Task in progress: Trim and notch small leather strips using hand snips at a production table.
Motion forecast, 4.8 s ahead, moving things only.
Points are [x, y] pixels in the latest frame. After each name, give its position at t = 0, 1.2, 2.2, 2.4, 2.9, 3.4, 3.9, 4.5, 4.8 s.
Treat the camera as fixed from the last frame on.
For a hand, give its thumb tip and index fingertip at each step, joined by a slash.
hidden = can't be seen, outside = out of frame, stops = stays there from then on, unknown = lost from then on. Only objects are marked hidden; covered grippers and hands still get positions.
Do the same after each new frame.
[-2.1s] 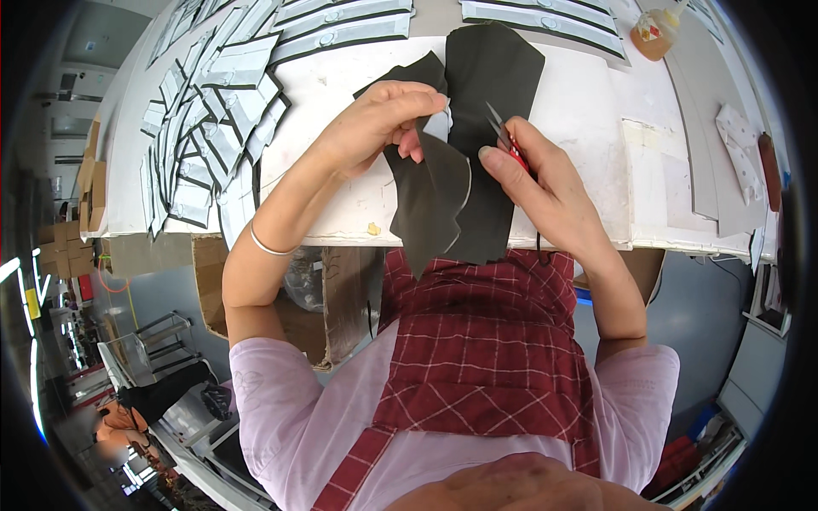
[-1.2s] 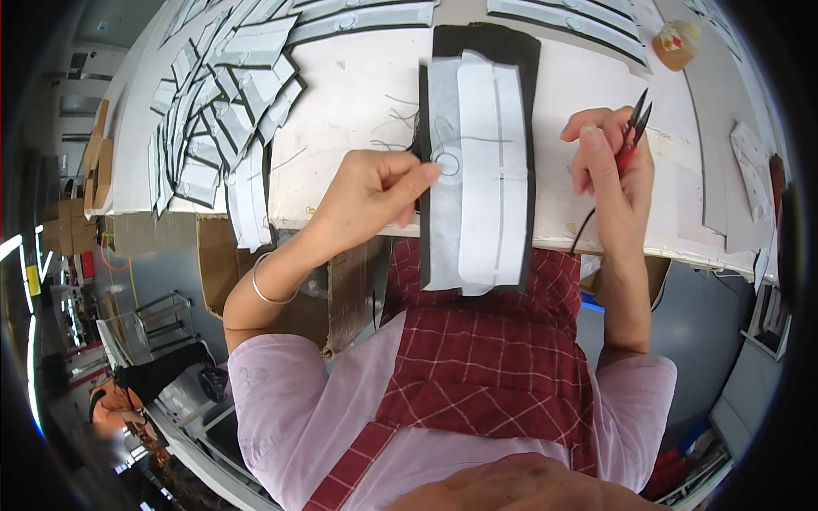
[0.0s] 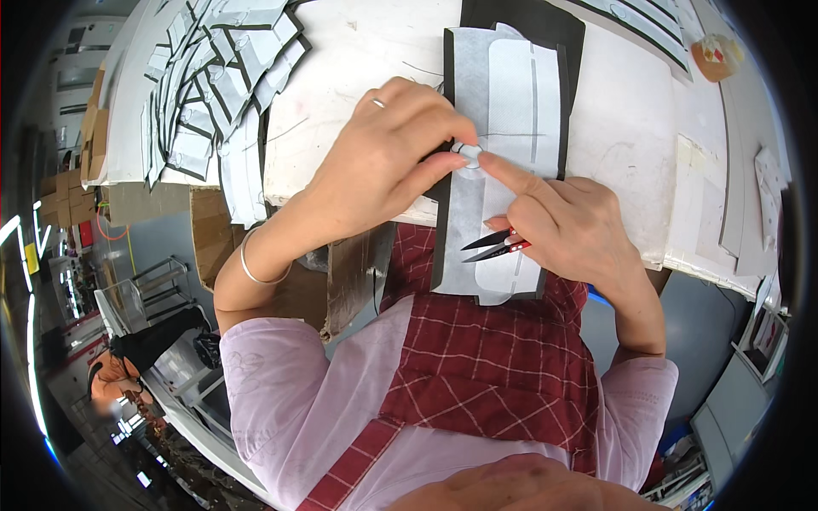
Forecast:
red and black thread snips: [504, 243] [499, 242] [498, 241] [499, 242] [501, 240] [501, 242] [552, 160] [521, 122] [513, 113]
left hand: [452, 162]/[464, 140] [454, 136]/[453, 130] [449, 118]/[443, 108] [441, 132]/[436, 121] [448, 137]/[446, 123] [432, 148]/[433, 128] [446, 134]/[445, 113] [443, 133]/[441, 118] [449, 125]/[445, 113]
right hand: [498, 219]/[533, 218] [495, 219]/[542, 225] [492, 219]/[542, 223] [496, 218]/[544, 225] [493, 218]/[534, 220] [495, 218]/[535, 220] [522, 202]/[553, 160] [501, 142]/[541, 128] [493, 127]/[542, 120]

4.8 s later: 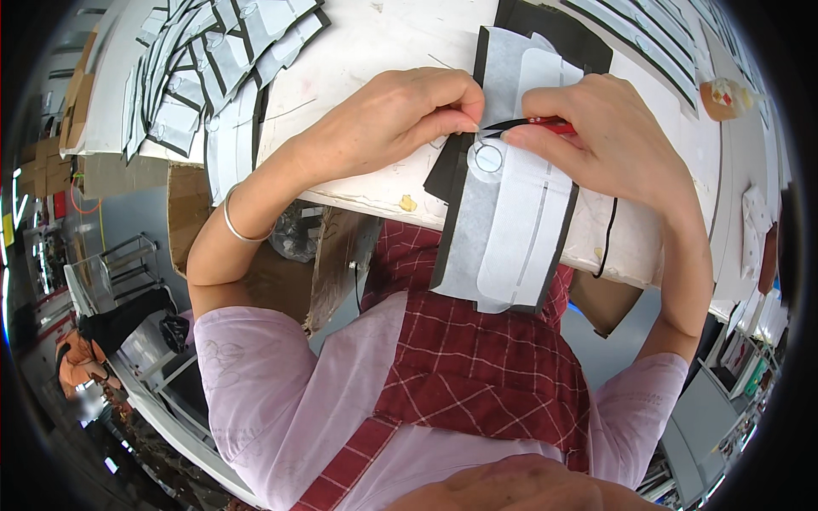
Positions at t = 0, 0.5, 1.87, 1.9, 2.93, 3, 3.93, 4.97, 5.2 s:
red and black thread snips: [534, 126] [533, 124] [586, 127] [585, 138] [626, 86] [627, 89] [670, 176] [651, 149] [651, 149]
black leather piece with white backing: [515, 170] [514, 171] [513, 165] [513, 165] [309, 14] stops
left hand: [468, 128]/[464, 115] [470, 124]/[466, 111] [265, 163]/[253, 159] [282, 136]/[268, 138] outside outside [519, 128]/[524, 107] [428, 227]/[434, 225] [441, 232]/[447, 229]
right hand: [514, 137]/[559, 137] [511, 133]/[561, 132] [579, 148]/[596, 152] [568, 159]/[589, 159] [604, 91]/[617, 97] [604, 90]/[617, 97] [654, 173]/[658, 175] [494, 379]/[487, 363] [483, 390]/[475, 374]

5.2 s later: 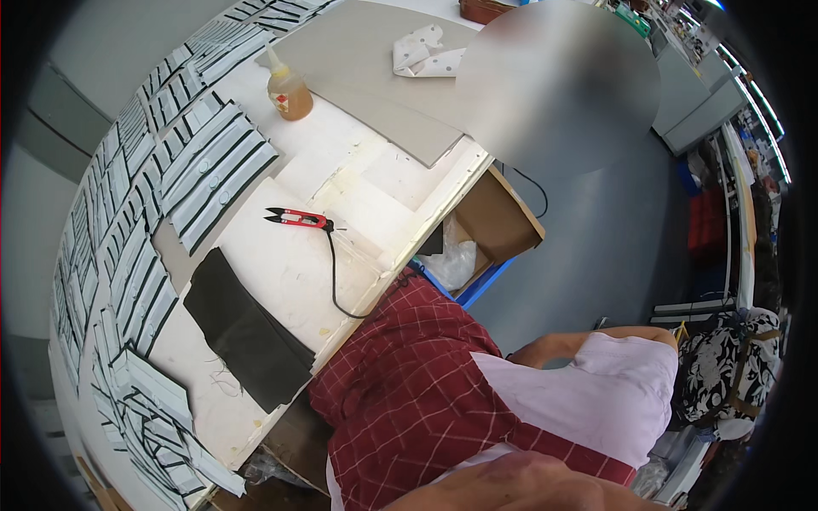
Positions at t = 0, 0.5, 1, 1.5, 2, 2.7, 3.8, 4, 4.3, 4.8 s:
red and black thread snips: [299, 218] [299, 218] [299, 218] [299, 218] [299, 218] [299, 218] [292, 205] [301, 200] [330, 185] [348, 267]
stack of black leather pieces: [247, 332] [247, 332] [247, 332] [247, 332] [247, 332] [247, 332] [259, 315] [261, 318] [280, 324] [299, 344]
left hand: [349, 390]/[352, 383] [347, 376]/[348, 368] [340, 421]/[340, 413] [335, 467]/[334, 460] [344, 401]/[340, 393] [356, 386]/[359, 377] [242, 319]/[208, 321] [252, 321]/[220, 296] [257, 312]/[264, 272] [241, 293]/[221, 266]
right hand: [523, 402]/[509, 400] [527, 388]/[509, 390] [514, 361]/[518, 361] [476, 371]/[469, 373] [417, 342]/[427, 352] [407, 345]/[429, 343] [298, 224]/[294, 203] [308, 216]/[310, 203] [325, 184]/[322, 183] [336, 283]/[349, 262]

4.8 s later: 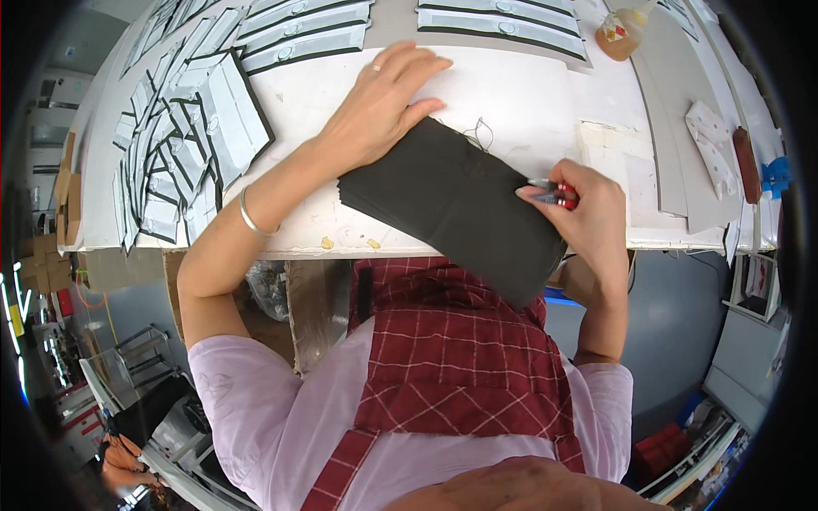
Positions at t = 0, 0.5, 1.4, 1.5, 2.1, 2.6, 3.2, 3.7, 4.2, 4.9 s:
red and black thread snips: [557, 194] [541, 220] [530, 159] [537, 157] [554, 151] [532, 170] [524, 173] [523, 177] [531, 195] [550, 183]
stack of black leather pieces: [454, 204] [432, 215] [455, 161] [458, 161] [503, 147] stops
left hand: [439, 105]/[446, 66] [410, 109]/[386, 75] [463, 37]/[460, 2] [475, 59]/[474, 39] [493, 141]/[484, 139] [502, 152]/[490, 147] [506, 151]/[493, 150] [498, 143]/[492, 146] [238, 265]/[237, 256] [502, 155]/[481, 174]
right hand: [533, 193]/[562, 192] [504, 211]/[537, 207] [493, 167]/[513, 155] [496, 172]/[515, 150] [536, 157]/[554, 158] [527, 177]/[549, 178] [517, 179]/[539, 180] [521, 181]/[544, 185] [504, 201]/[522, 187] [523, 178]/[527, 182]

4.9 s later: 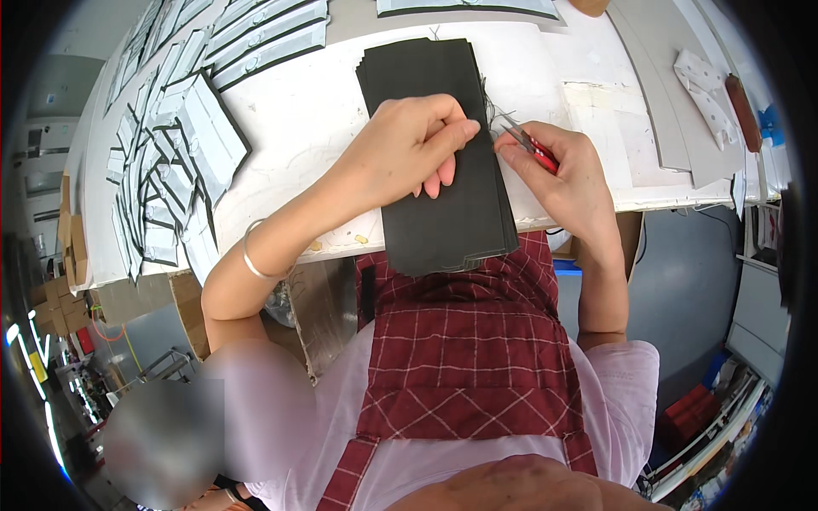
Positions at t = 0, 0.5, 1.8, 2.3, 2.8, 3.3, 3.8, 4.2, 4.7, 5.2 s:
red and black thread snips: [534, 148] [534, 150] [598, 128] [449, 219] [447, 229] [445, 229] [447, 232] [446, 232] [448, 231] [455, 230]
left hand: [475, 123]/[457, 148] [486, 178]/[433, 174] [355, 147]/[380, 172] [379, 141]/[382, 129] [367, 146]/[366, 134] [388, 149]/[384, 139] [389, 144]/[381, 136] [381, 134]/[374, 132] [365, 119]/[361, 116] [371, 163]/[365, 154]
right hand: [504, 146]/[511, 150] [490, 146]/[482, 146] [557, 106]/[562, 120] [456, 203]/[470, 197] [450, 207]/[473, 206] [444, 215]/[468, 207] [453, 216]/[479, 209] [448, 216]/[473, 209] [444, 216]/[468, 208] [454, 217]/[471, 208]

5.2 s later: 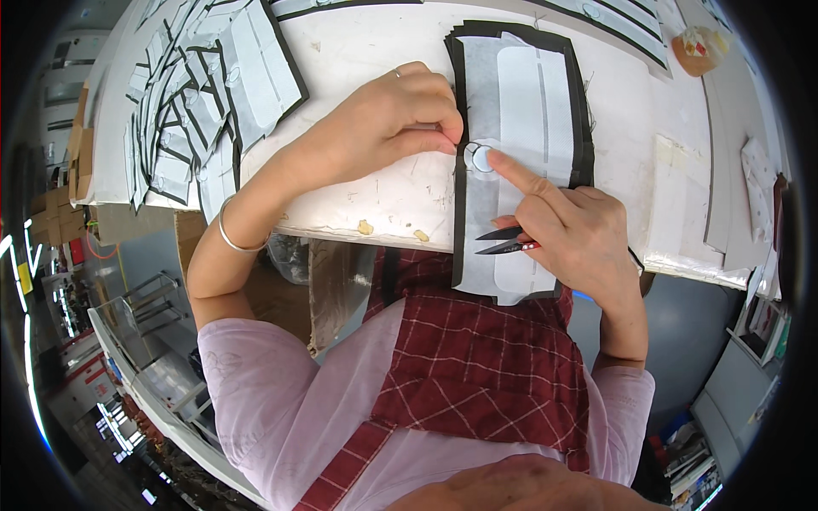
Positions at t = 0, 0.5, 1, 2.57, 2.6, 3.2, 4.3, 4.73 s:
red and black thread snips: [515, 240] [542, 121] [527, 118] [594, 161] [594, 165] [597, 160] [606, 162] [543, 196]
black leather piece with white backing: [516, 166] [520, 165] [524, 166] [516, 162] [516, 162] [518, 159] [175, 167] [186, 179]
left hand: [447, 144]/[443, 134] [466, 125]/[464, 122] [470, 120]/[462, 115] [321, 192]/[331, 203] [364, 173]/[376, 198] [494, 143]/[466, 168] [156, 168]/[165, 190] [193, 99]/[193, 99]
right hand: [515, 225]/[538, 224] [523, 148]/[553, 122] [502, 139]/[558, 125] [594, 173]/[601, 186] [584, 178]/[591, 191] [588, 170]/[593, 194] [597, 171]/[601, 192] [537, 209]/[547, 201]

